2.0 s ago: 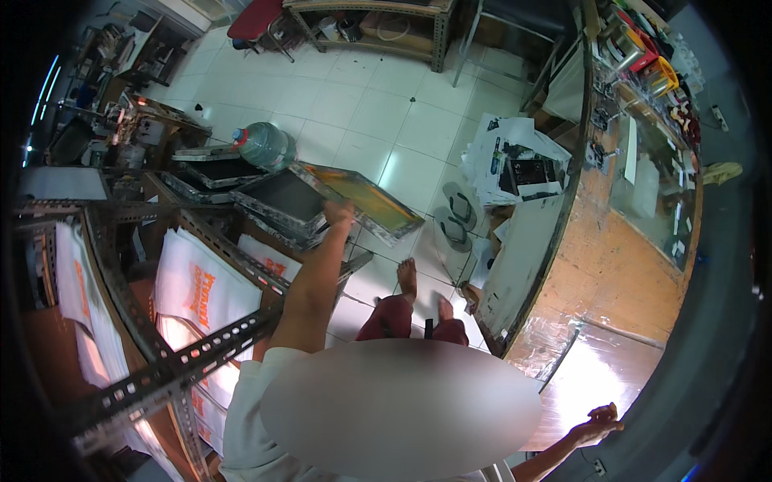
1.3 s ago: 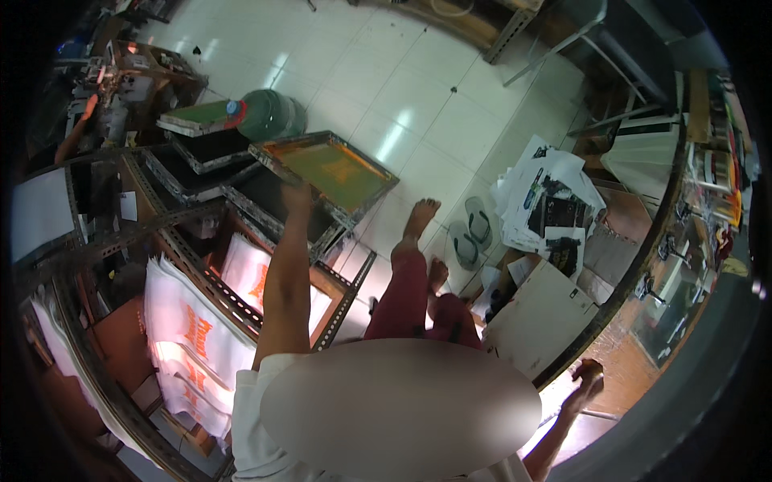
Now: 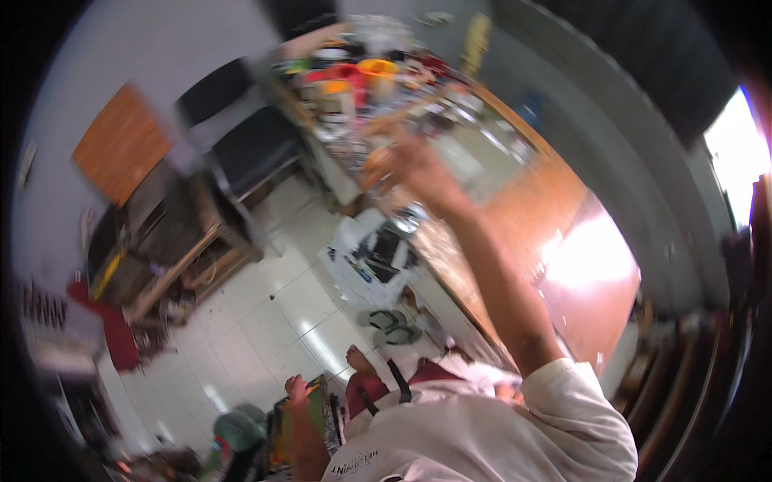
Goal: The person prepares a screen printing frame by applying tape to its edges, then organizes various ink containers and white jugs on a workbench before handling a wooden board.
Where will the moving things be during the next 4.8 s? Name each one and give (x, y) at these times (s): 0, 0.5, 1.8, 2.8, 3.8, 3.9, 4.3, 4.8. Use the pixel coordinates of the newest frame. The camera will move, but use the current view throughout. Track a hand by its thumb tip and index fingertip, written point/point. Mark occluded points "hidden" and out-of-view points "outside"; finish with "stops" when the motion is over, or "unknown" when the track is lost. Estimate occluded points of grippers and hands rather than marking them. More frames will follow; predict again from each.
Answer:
left hand: (300, 375)/(296, 375) (468, 330)/(466, 317) (503, 321)/(495, 315) (572, 277)/(558, 286) (591, 268)/(590, 285) (592, 269)/(592, 286) (590, 284)/(592, 301) (588, 271)/(596, 283)
right hand: (380, 166)/(375, 136) (597, 375)/(593, 361) (651, 383)/(638, 370) (680, 292)/(670, 291) (609, 159)/(605, 169) (602, 155)/(599, 165) (571, 134)/(572, 144) (514, 103)/(515, 108)

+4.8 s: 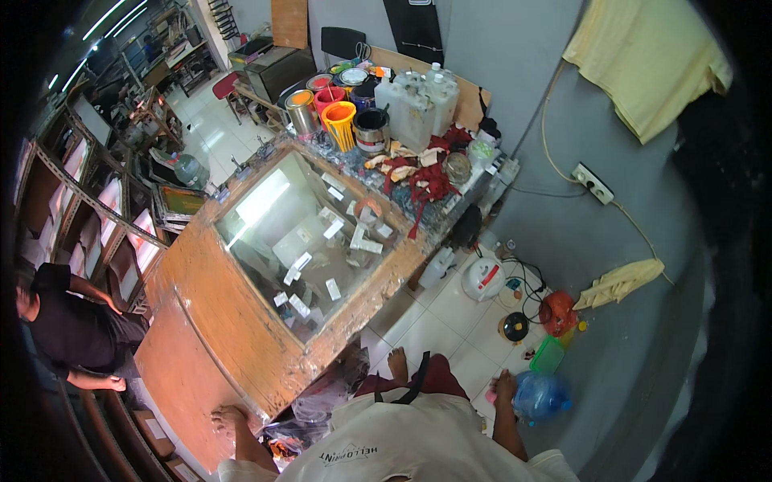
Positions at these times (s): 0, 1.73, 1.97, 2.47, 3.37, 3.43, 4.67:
left hand: (220, 407)/(212, 415) (315, 200)/(301, 202) (355, 108)/(350, 105) (402, 84)/(402, 78) (399, 83)/(403, 78) (400, 82)/(404, 77) (437, 89)/(432, 87)
right hand: (506, 368)/(500, 372) (456, 100)/(461, 88) (438, 89)/(442, 71) (424, 91)/(422, 69) (463, 72)/(469, 61) (468, 77)/(472, 65) (446, 107)/(456, 90)

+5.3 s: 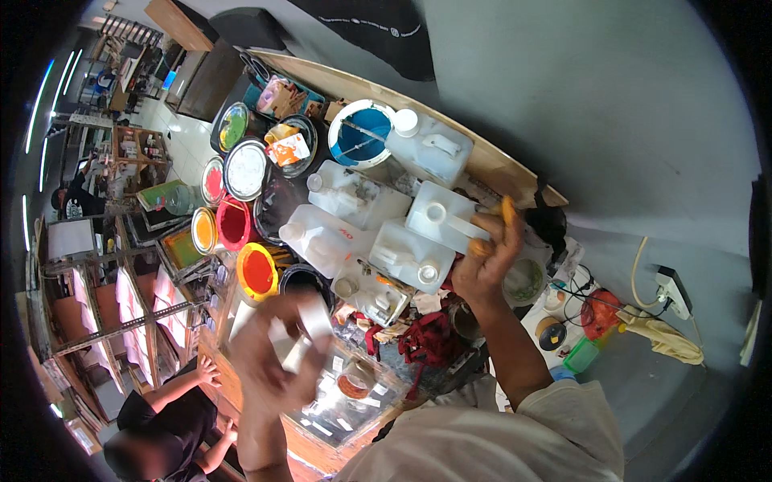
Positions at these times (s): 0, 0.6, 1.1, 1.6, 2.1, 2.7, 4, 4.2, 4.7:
white jug cap: (315, 319) (382, 361) (359, 157) hidden hidden hidden (361, 166) (410, 181) (410, 188)
white jug cap: (405, 120) (405, 120) (405, 120) hidden hidden (321, 138) (392, 126) stops
left hand: (324, 328)/(310, 302) (389, 374)/(375, 351) (365, 145)/(374, 125) (409, 136)/(388, 117) (391, 112)/(365, 111) (327, 147)/(329, 131) (373, 179)/(365, 141) (401, 199)/(399, 170) (423, 196)/(401, 182)
right hand: (468, 240)/(506, 202) (465, 228)/(486, 183) (431, 157)/(445, 120) (427, 170)/(448, 127) (425, 170)/(451, 128) (437, 182)/(464, 144) (437, 139)/(445, 108) (450, 139)/(458, 108) (454, 184)/(451, 162)

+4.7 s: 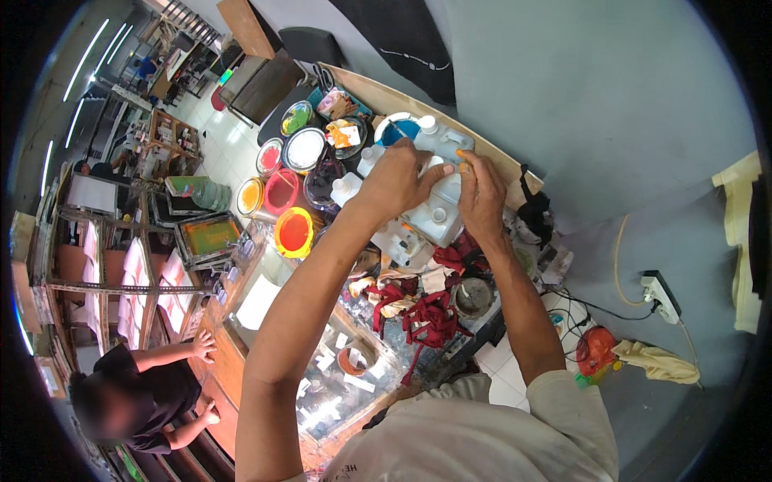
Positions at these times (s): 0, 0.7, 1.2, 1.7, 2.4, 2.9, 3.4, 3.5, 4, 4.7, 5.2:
white plastic jug with red marking: (347, 190) (347, 190) (347, 190) (354, 198) (218, 238) (187, 372) (217, 417) (211, 416) (190, 419) stops
left hand: (442, 174)/(428, 166) (439, 177)/(432, 163) (310, 166)/(312, 148) (351, 208)/(347, 188) (183, 231)/(185, 233) (185, 367)/(179, 370) (215, 414)/(212, 417) (213, 415)/(210, 418) (213, 413)/(199, 417) (218, 402)/(210, 398) (299, 415)/(286, 410)
right hand: (465, 170)/(464, 154) (477, 183)/(473, 167) (486, 183)/(481, 167) (488, 181)/(483, 163) (515, 196)/(528, 174) (518, 287)/(533, 262) (363, 374)/(358, 353) (358, 386)/(352, 367) (361, 402)/(356, 383) (382, 406)/(375, 392) (431, 419)/(430, 408)

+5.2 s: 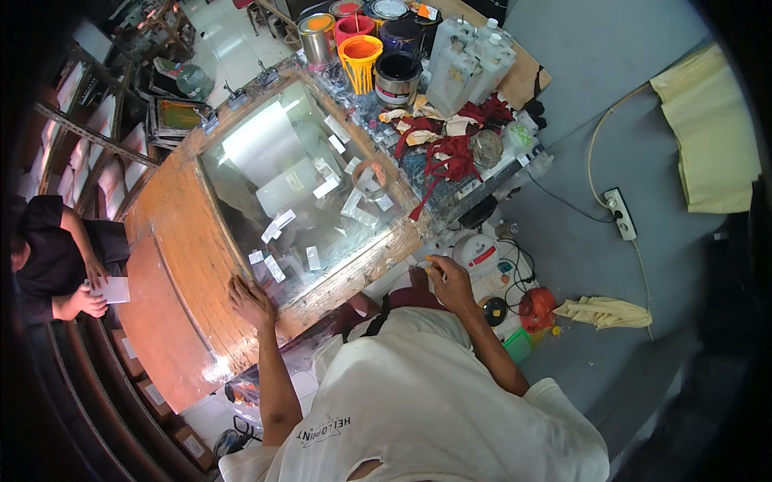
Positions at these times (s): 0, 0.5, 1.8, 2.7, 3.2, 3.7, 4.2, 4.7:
left hand: (251, 282)/(235, 276) (267, 283)/(245, 287) (264, 289)/(249, 285) (282, 230)/(267, 216) (285, 232)/(267, 231) (273, 216)/(263, 209) (315, 123)/(297, 125) (267, 149)/(268, 150)
right hand: (431, 270)/(431, 257) (454, 177)/(454, 152) (401, 192)/(398, 172) (387, 198)/(383, 192) (396, 178)/(394, 191) (391, 181)/(391, 192) (393, 196)/(395, 204) (406, 186)/(404, 183)

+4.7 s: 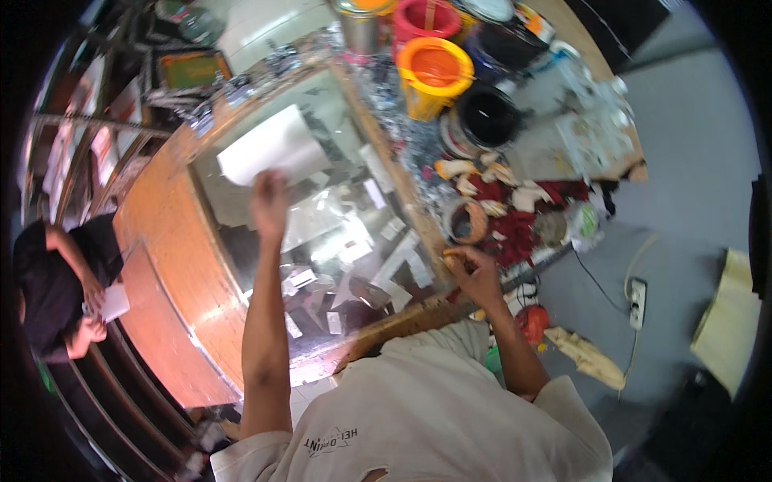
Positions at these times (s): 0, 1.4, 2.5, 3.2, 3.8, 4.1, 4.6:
left hand: (279, 176)/(280, 175) (177, 305)/(180, 304) (241, 308)/(227, 319) (250, 311)/(233, 321) (249, 303)/(232, 316) (242, 303)/(225, 315) (111, 316)/(107, 318)
right hand: (450, 260)/(448, 253) (375, 280)/(357, 278) (460, 242)/(469, 225) (309, 107)/(304, 97) (325, 140)/(326, 132) (327, 247)/(325, 234) (345, 277)/(347, 265)

